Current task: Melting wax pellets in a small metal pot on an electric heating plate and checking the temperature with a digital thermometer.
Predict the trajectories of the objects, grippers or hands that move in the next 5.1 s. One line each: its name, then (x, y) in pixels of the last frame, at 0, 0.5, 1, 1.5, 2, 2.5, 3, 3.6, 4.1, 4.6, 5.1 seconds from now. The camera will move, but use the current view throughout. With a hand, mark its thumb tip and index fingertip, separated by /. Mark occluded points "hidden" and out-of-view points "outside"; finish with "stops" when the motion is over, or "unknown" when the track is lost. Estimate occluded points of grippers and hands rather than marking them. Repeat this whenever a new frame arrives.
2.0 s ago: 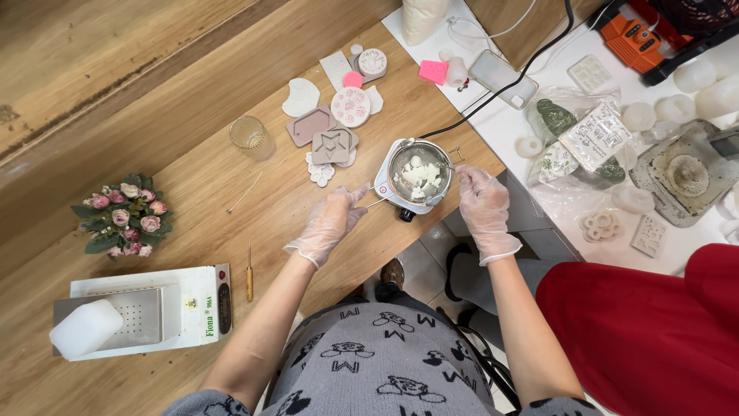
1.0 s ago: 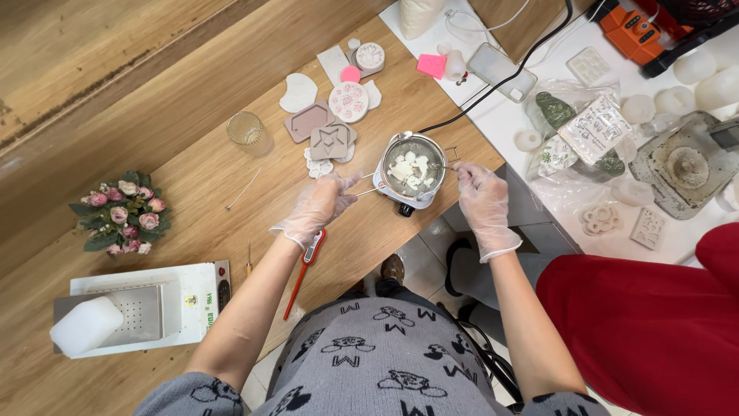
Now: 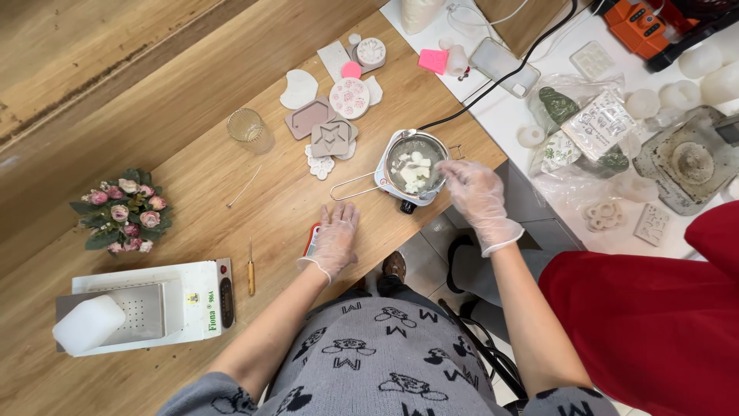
small metal stirring spoon: (432, 176) (437, 188) (444, 155) (447, 164) (439, 148) (447, 156) (439, 154) (444, 149) (437, 145) (426, 152) (427, 156)
left hand: (353, 262)/(355, 211) (361, 253)/(356, 210) (331, 173)/(348, 177) (355, 166)/(346, 147) (378, 178)/(387, 156) (380, 179)/(388, 154) (379, 180)/(384, 152) (371, 179)/(375, 151) (375, 182)/(377, 152) stops
right hand: (447, 173)/(437, 171) (448, 176)/(438, 171) (457, 167)/(450, 163) (462, 173)/(455, 167) (452, 165)/(445, 158) (464, 167)/(456, 162) (464, 162)/(452, 156) (470, 155)/(459, 149) (450, 157)/(441, 152) (441, 162)/(433, 157) (445, 167)/(437, 161)

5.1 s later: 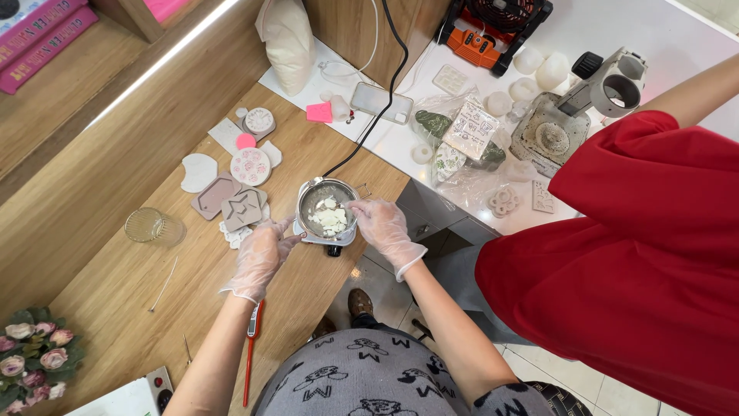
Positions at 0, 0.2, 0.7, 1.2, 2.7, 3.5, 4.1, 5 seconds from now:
small metal stirring spoon: (338, 206) (353, 195) (349, 227) (355, 206) (353, 199) (352, 217) (343, 196) (342, 200)
right hand: (357, 211)/(349, 207) (372, 202)/(364, 198) (370, 223)/(363, 223) (369, 206)/(362, 205) (368, 202)/(361, 201) (370, 216)/(361, 216) (358, 203)/(348, 198) (350, 197)/(346, 196)

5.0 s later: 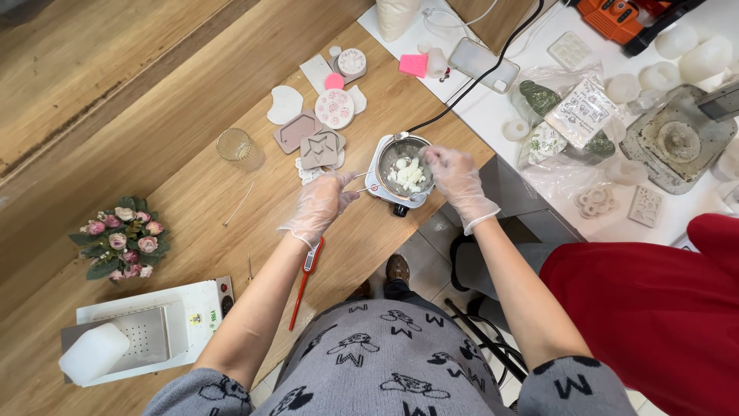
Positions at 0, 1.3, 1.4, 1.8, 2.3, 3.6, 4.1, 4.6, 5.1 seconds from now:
small metal stirring spoon: (419, 157) (417, 160) (420, 155) (414, 162) (409, 165) (415, 167) (416, 164) (410, 165) (407, 166)
right hand: (429, 155)/(425, 154) (431, 159)/(425, 159) (436, 157)/(430, 157) (431, 164)/(424, 165) (425, 166)/(419, 170) (430, 166)/(427, 170) (430, 163)/(426, 164) (422, 165)/(418, 167) (423, 167)/(418, 170)

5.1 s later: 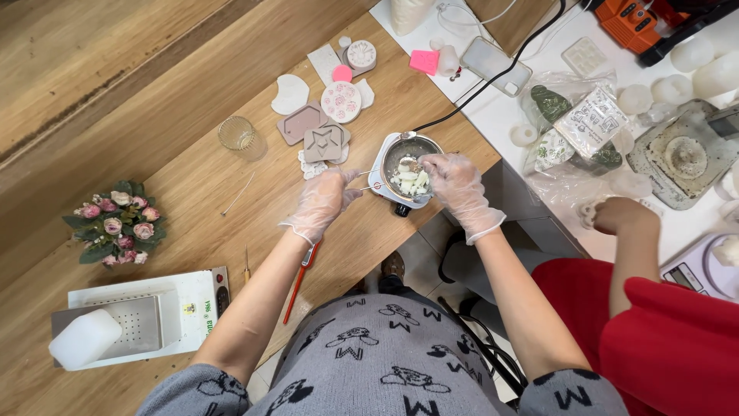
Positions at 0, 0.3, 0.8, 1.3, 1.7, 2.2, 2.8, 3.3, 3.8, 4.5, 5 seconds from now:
small metal stirring spoon: (413, 163) (419, 163) (414, 165) (416, 166) (418, 165) (419, 166) (422, 162) (428, 176) (432, 176) (436, 162) (430, 172)
right hand: (429, 164)/(424, 167) (434, 166)/(428, 168) (431, 169)/(425, 173) (429, 168)/(423, 171) (429, 166)/(424, 169) (429, 170)/(426, 173) (435, 158)/(429, 159) (439, 169)/(432, 168) (444, 167)/(439, 168) (446, 166)/(443, 166) (445, 175)/(439, 170)

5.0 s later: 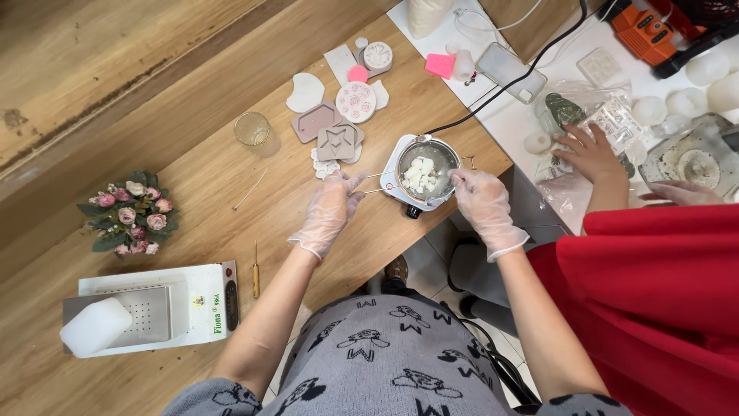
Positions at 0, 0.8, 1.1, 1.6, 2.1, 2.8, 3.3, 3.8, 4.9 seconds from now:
right hand: (459, 179)/(453, 174) (453, 171)/(448, 167) (464, 169)/(458, 166) (455, 173)/(451, 172) (462, 173)/(455, 172) (453, 163)/(449, 164) (446, 177)/(443, 181) (447, 162)/(444, 163) (454, 175)/(450, 176)

